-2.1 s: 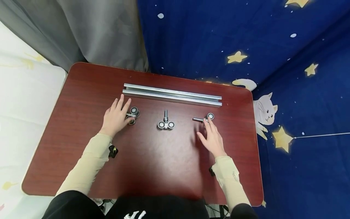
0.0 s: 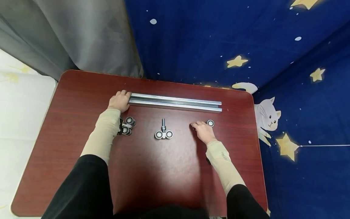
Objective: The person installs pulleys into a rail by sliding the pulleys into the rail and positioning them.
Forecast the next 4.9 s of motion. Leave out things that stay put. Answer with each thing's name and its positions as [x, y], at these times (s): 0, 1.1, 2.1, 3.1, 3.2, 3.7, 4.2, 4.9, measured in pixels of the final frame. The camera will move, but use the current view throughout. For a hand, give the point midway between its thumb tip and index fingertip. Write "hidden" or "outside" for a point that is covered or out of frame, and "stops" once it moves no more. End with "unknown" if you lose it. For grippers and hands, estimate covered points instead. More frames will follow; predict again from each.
metal four-wheel pulley with bolt: [207, 125] [209, 125] [215, 128] stops
right hand: [191, 127] [194, 128] [216, 128] stops

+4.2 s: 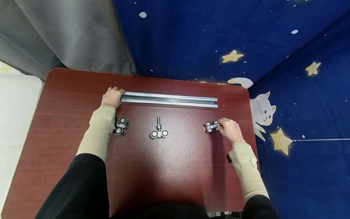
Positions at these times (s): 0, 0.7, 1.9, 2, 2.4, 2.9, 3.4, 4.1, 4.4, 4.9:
metal four-wheel pulley with bolt: [212, 127] [213, 126] [227, 113] [228, 112] [227, 108] [224, 106] [221, 105] [216, 104] stops
right hand: [214, 125] [214, 126] [231, 112] [232, 111] [232, 106] [228, 103] [225, 103] [220, 102] [219, 102] [217, 102]

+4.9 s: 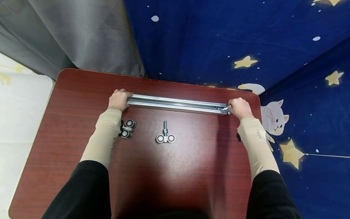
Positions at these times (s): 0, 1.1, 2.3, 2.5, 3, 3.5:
metal four-wheel pulley with bolt: [223, 109] [213, 107] [210, 106] stops
left hand: [125, 98] [126, 98] [126, 98] [126, 99] [131, 100] [177, 96]
right hand: [226, 107] [216, 106] stops

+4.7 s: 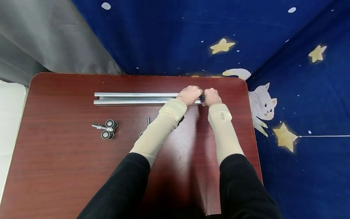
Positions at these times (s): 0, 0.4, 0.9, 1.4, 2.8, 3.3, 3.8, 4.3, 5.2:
metal four-wheel pulley with bolt: hidden hidden hidden hidden hidden hidden hidden [161, 97] [149, 97]
left hand: [196, 96] [196, 94] [196, 94] [193, 94] [171, 95] [165, 95] [160, 95] [154, 95] [142, 96]

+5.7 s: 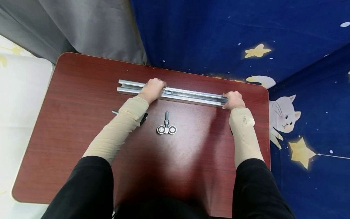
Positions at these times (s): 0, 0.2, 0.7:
metal four-wheel pulley with bolt: [166, 91] [162, 91] [154, 90]
left hand: [160, 89] [156, 88] [149, 87]

